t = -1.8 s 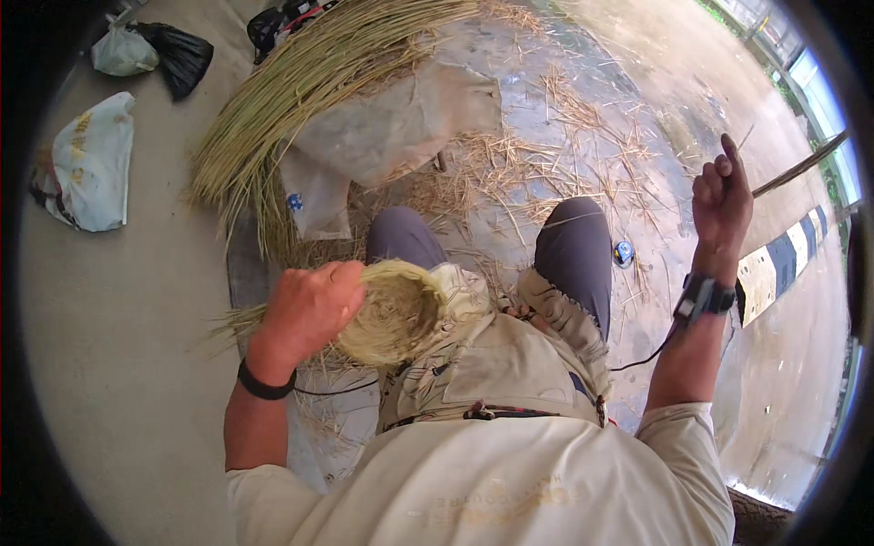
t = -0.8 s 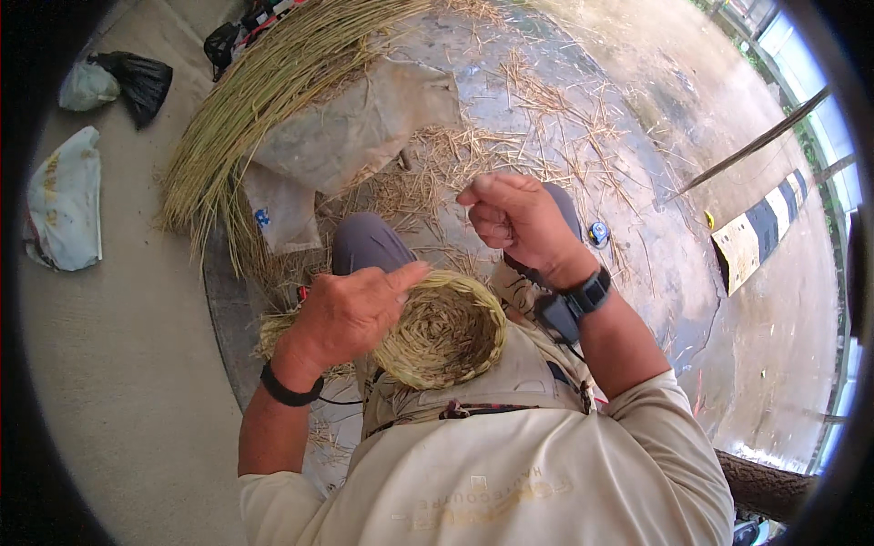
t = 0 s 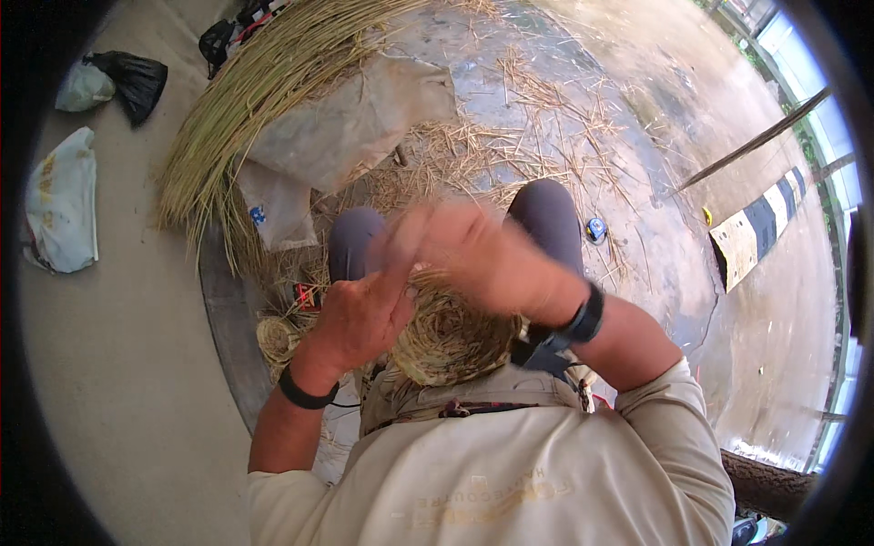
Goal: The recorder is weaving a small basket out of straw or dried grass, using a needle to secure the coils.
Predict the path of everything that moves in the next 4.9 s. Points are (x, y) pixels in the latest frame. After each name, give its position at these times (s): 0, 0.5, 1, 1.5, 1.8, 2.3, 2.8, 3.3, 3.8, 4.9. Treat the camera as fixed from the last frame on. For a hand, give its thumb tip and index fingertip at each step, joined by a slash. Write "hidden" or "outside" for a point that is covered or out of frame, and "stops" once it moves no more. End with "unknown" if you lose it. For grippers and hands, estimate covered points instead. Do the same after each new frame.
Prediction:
small woven straw basket: (451, 332) (440, 296) (408, 298) (408, 273) (426, 274) (436, 265) (431, 275) (433, 283) (428, 275) (434, 273)
long metal needle with thread: hidden (421, 393) (430, 327) (438, 265) (411, 278) (401, 273) (397, 270) (396, 273) (395, 276) (403, 280)
left hand: (404, 300)/(408, 271) (398, 282)/(389, 272) (367, 281)/(357, 262) (355, 262)/(347, 246) (369, 267)/(361, 249) (382, 274)/(372, 257) (382, 275)/(370, 253) (381, 282)/(370, 258) (371, 274)/(361, 251) (374, 271)/(360, 248)
right hand: (419, 264)/(397, 268) (443, 364)/(422, 351) (587, 211)/(557, 204) (477, 295)/(469, 280) (437, 308)/(433, 293) (427, 307)/(430, 299) (440, 320)/(425, 296) (452, 325)/(435, 298) (478, 298)/(463, 276) (474, 327)/(462, 298)

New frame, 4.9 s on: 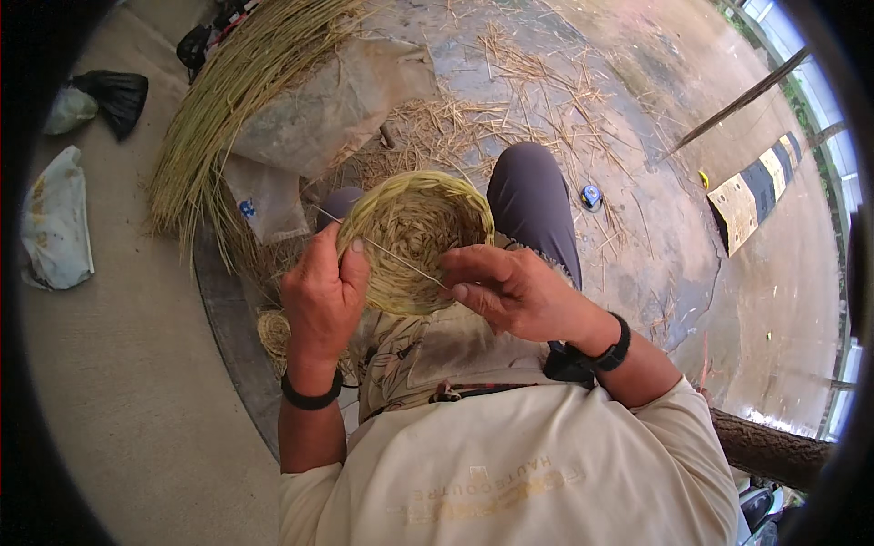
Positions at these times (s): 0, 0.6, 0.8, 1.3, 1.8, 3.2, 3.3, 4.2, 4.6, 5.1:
small woven straw basket: (415, 242) (416, 245) (409, 243) (406, 239) (421, 242) (349, 271) (341, 270) (391, 291) (400, 279) (351, 269)
long metal needle with thread: (382, 250) (384, 250) (376, 249) (371, 243) (378, 237) (624, 76) (638, 63) (503, 76) (461, 107) (441, 131)
left hand: (352, 244)/(338, 223) (359, 247)/(343, 222) (350, 247)/(334, 223) (348, 244)/(333, 217) (371, 248)/(356, 221) (301, 264)/(298, 235) (296, 263)/(292, 235) (370, 251)/(369, 226) (415, 251)/(414, 195) (447, 263)/(452, 250)
right hand: (460, 292)/(445, 264) (466, 246)/(446, 243) (543, 192)/(529, 184) (549, 201)/(534, 181) (418, 283)/(426, 274) (635, 100)/(619, 91) (639, 102)/(626, 92) (514, 114)/(495, 117) (466, 132)/(447, 138) (443, 154)/(425, 164)

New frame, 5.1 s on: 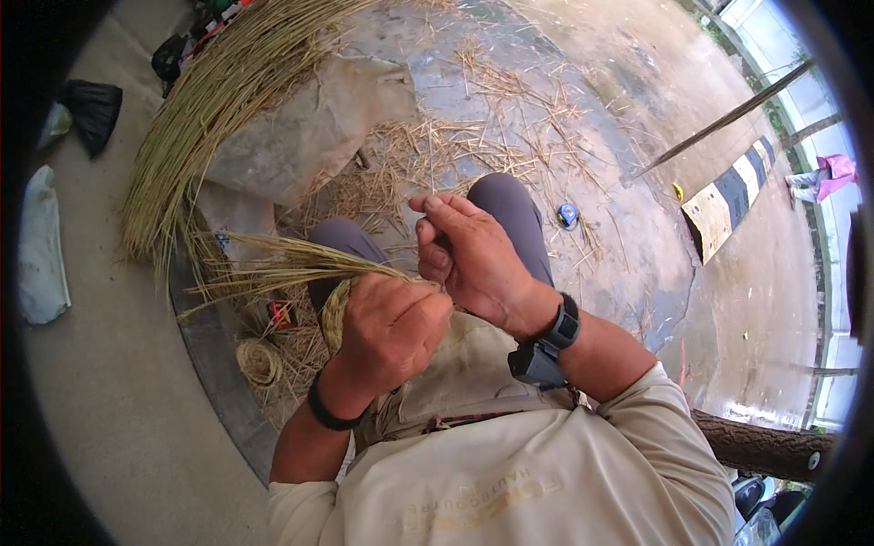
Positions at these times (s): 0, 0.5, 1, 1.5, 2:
small woven straw basket: (344, 321) (379, 325) (378, 322) (413, 329) (418, 329)
long metal needle with thread: (432, 172) (497, 131) (503, 209) (416, 245) (386, 243)
left hand: (440, 311)/(447, 301) (385, 355)/(386, 332) (364, 281)/(353, 265) (378, 294)/(383, 262) (389, 293)/(399, 263)
right hand: (434, 197)/(415, 206) (507, 166)/(479, 171) (534, 251)/(518, 247) (443, 268)/(435, 265) (400, 245)/(395, 265)

